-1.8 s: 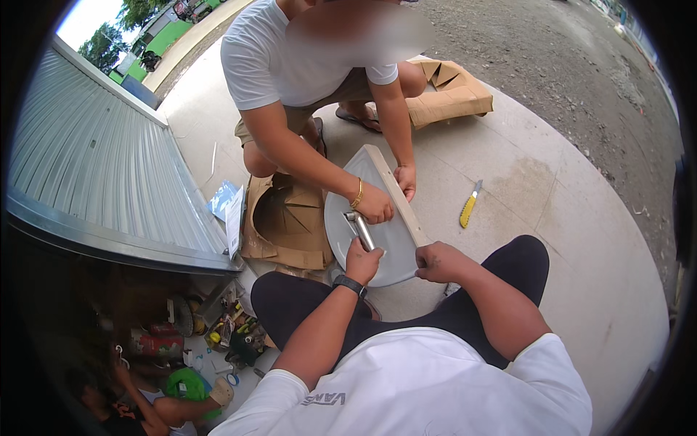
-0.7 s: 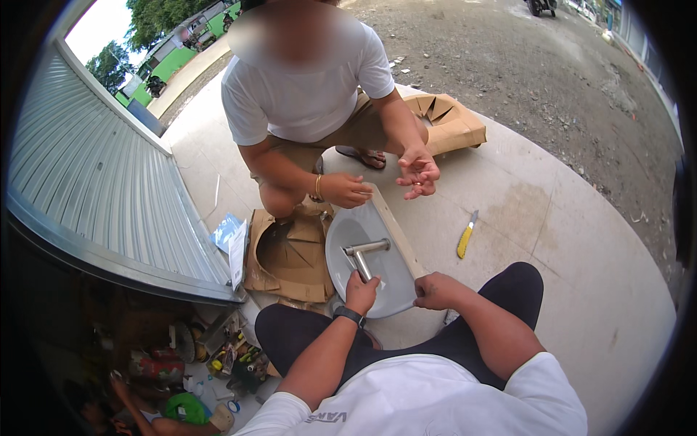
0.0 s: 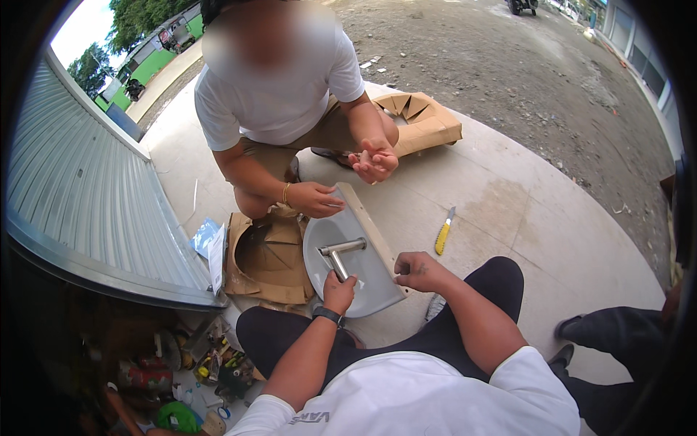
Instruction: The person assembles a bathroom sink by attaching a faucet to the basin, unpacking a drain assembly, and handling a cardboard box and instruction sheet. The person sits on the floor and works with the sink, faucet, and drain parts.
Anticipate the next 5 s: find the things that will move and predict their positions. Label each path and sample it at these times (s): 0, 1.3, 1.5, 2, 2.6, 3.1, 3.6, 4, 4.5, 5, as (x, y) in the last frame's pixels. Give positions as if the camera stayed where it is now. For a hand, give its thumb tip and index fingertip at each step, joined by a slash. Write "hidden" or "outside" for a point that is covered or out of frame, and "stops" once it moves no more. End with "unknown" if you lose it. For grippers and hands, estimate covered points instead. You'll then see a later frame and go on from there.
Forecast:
right hand: (396, 282)/(400, 274) (380, 280)/(379, 258) (367, 271)/(375, 250) (362, 267)/(371, 246) (407, 281)/(414, 274) (403, 277)/(409, 269) (396, 287)/(400, 256) (389, 304)/(385, 266) stops

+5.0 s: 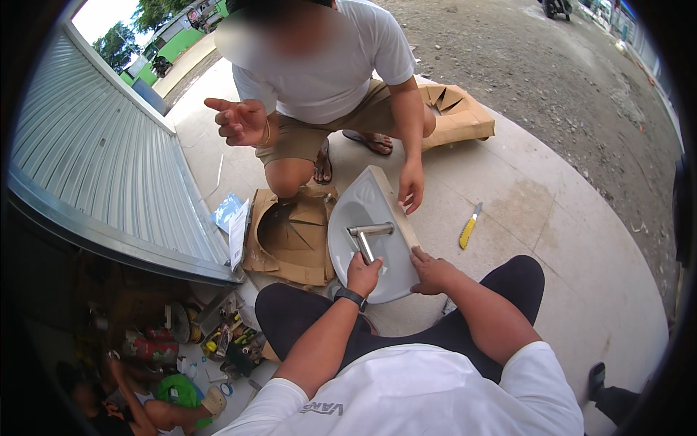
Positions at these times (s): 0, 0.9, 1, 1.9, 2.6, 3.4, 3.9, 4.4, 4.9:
right hand: (415, 291)/(414, 254) (410, 277)/(413, 256) (410, 278)/(414, 259) (409, 280)/(415, 264) (412, 285)/(417, 270) (411, 279)/(417, 265) (412, 279)/(418, 265) (413, 279)/(419, 262) (421, 277)/(423, 256)

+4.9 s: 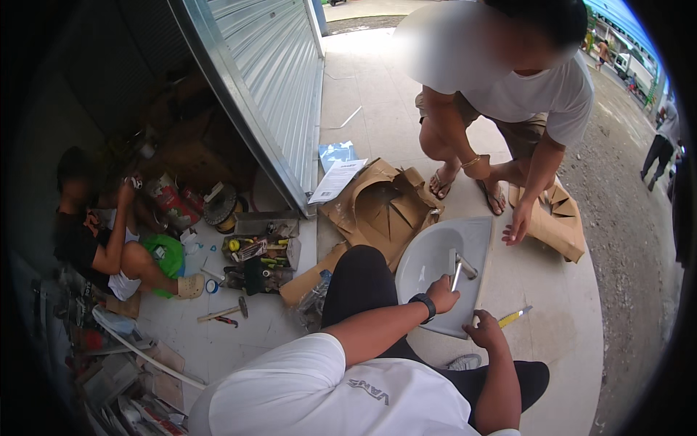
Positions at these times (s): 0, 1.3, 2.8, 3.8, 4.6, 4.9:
left hand: (457, 292)/(447, 285) (453, 282)/(445, 275) (460, 289)/(452, 290) (453, 286)/(451, 282) (445, 284)/(458, 258) (443, 284)/(458, 259)
right hand: (464, 327)/(475, 314) (479, 271)/(462, 277) (491, 265)/(473, 270) stops

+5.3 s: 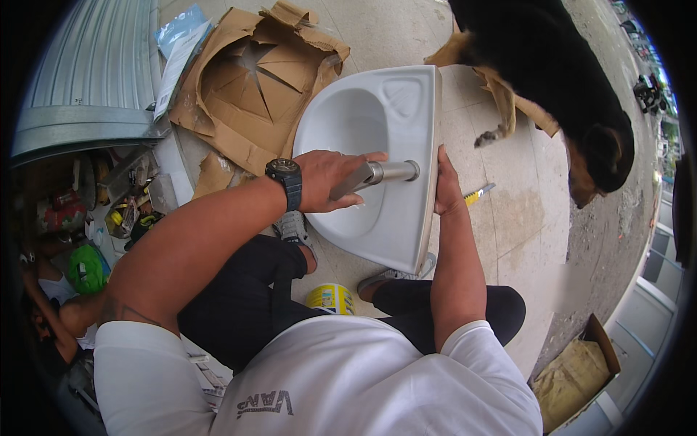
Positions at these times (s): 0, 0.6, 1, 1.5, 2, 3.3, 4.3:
white ceramic sink basin: (370, 163) (371, 164) (372, 163) (372, 163) (372, 162) (414, 165) (419, 377)
steel lever faucet: (379, 173) (379, 172) (380, 172) (378, 172) (377, 172) (436, 186) (462, 367)
left hand: (355, 200)/(384, 153) (351, 194)/(386, 150) (351, 190)/(388, 148) (352, 184)/(391, 145) (346, 177)/(392, 144) (359, 99)/(353, 84) (265, 393)/(169, 345)

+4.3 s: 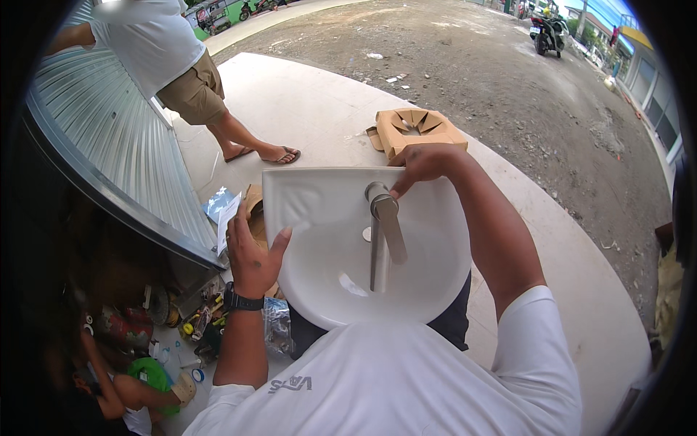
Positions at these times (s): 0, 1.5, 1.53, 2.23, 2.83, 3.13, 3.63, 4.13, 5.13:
steel lever faucet: (382, 223) (387, 184) (386, 183) (382, 163) (385, 168) (384, 168) (386, 168) (384, 169) (384, 174)
left hand: (292, 234)/(266, 211) (376, 198)/(364, 171) (376, 198)/(363, 172) (367, 189)/(360, 169) (376, 195)/(354, 174) (371, 191)/(357, 171) (370, 191)/(360, 170) (377, 193)/(355, 174) (374, 194)/(355, 173)
right hand: (394, 200)/(394, 179) (396, 185)/(418, 158) (395, 185)/(415, 156) (380, 179)/(404, 173) (410, 141)/(428, 136) (391, 182)/(379, 207) (387, 185)/(375, 210) (385, 187)/(375, 213) (397, 152)/(407, 137)

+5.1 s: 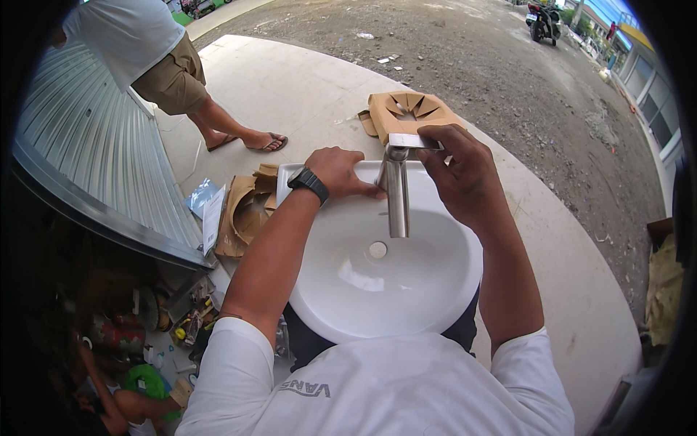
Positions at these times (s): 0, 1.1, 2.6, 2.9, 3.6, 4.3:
white ceramic sink basin: (380, 249) (391, 253) (390, 226) (400, 216) (351, 223) (353, 227)
steel lever faucet: (397, 183) (365, 186) (447, 164) (442, 142) (391, 183) (373, 182)
left hand: (377, 196)/(354, 170) (363, 195)/(352, 171) (322, 265)/(296, 234) (333, 224)/(318, 203) (303, 215)/(291, 201) (326, 226)/(300, 222)
right hand: (416, 158)/(425, 138) (396, 184)/(403, 154) (446, 181)/(441, 167) (449, 174)/(457, 187) (382, 210)/(390, 217) (368, 210)/(378, 209)

